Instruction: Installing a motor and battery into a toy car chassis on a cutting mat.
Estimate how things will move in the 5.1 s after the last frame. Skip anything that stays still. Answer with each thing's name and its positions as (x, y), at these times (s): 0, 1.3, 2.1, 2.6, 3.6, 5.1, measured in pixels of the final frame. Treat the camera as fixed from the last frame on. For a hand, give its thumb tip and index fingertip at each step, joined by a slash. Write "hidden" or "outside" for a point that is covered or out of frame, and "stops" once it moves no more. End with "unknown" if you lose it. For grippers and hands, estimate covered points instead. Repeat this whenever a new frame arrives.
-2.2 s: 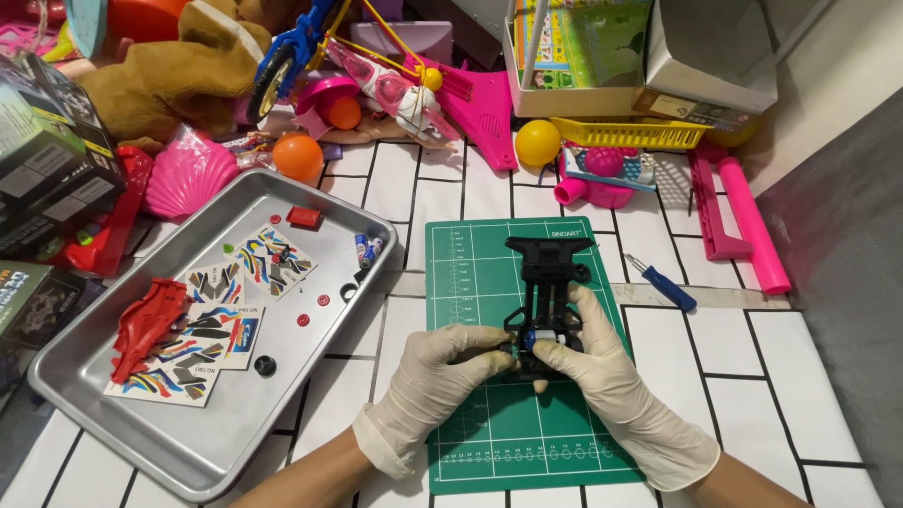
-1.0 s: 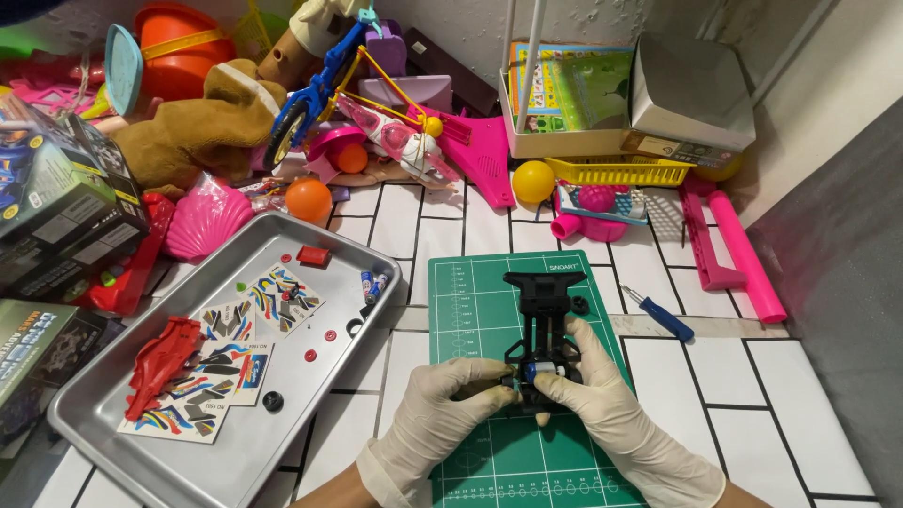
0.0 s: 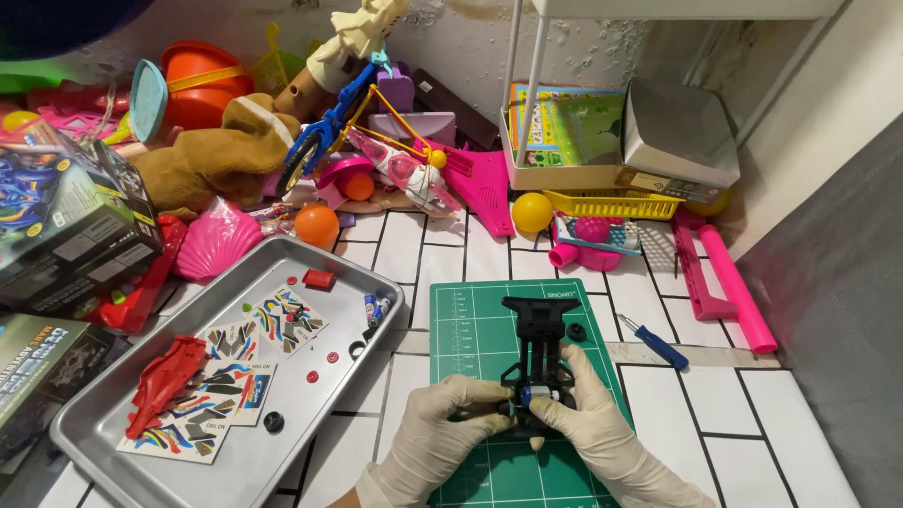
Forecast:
right hand: (529, 394)/(538, 345) (530, 406)/(538, 350) (529, 404)/(538, 350) (531, 401)/(539, 350) (521, 426)/(540, 347) (524, 412)/(541, 347)

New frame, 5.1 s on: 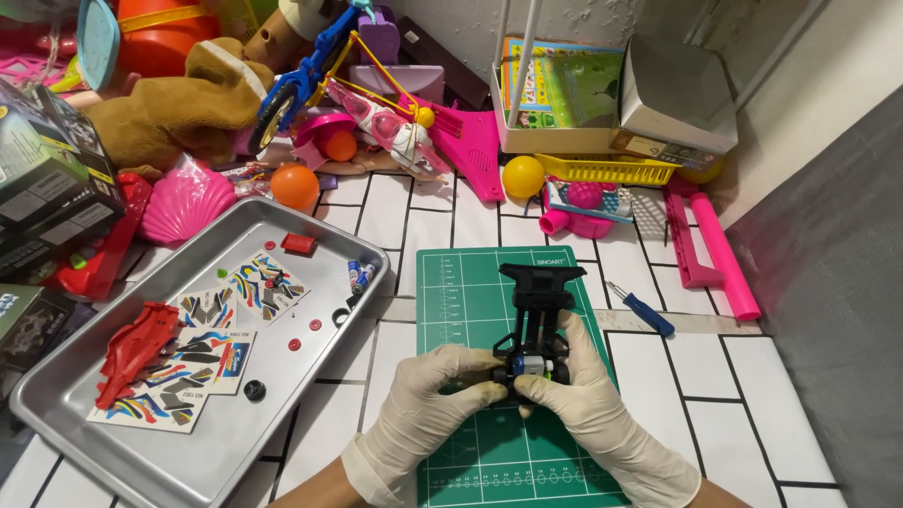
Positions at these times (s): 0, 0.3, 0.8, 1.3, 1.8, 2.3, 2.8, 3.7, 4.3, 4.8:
left hand: (502, 393)/(502, 365) (500, 384)/(500, 357) (493, 386)/(492, 363) (494, 377)/(492, 356) (499, 386)/(494, 359) (499, 385)/(496, 358) (499, 392)/(495, 368) (501, 391)/(497, 368) (390, 303)/(391, 275) (335, 308)/(337, 317)
right hand: (514, 377)/(533, 313) (516, 372)/(532, 318) (510, 384)/(532, 312) (513, 381)/(544, 303) (517, 382)/(548, 304) (515, 381)/(544, 306) (510, 390)/(546, 309) (512, 389)/(539, 307) (510, 378)/(531, 305) (510, 382)/(531, 307)

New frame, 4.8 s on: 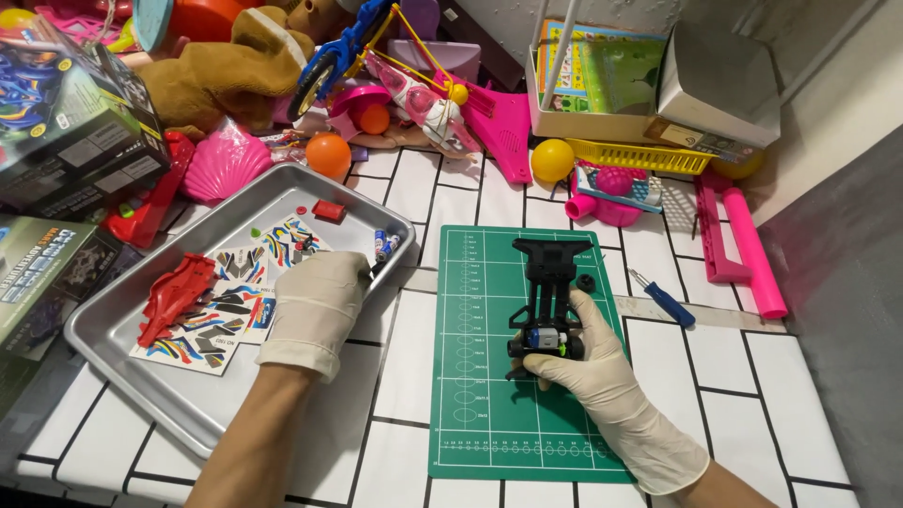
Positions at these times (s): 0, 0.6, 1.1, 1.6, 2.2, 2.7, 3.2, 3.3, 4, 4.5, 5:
small black rubber tire: hidden (434, 279) (508, 329) (514, 340) (521, 343) stops
left hand: (359, 279)/(359, 288) (431, 279)/(446, 266) (502, 334)/(514, 313) (516, 362)/(514, 327) (521, 366)/(518, 327) (517, 362)/(515, 330) (519, 360)/(518, 329) stops

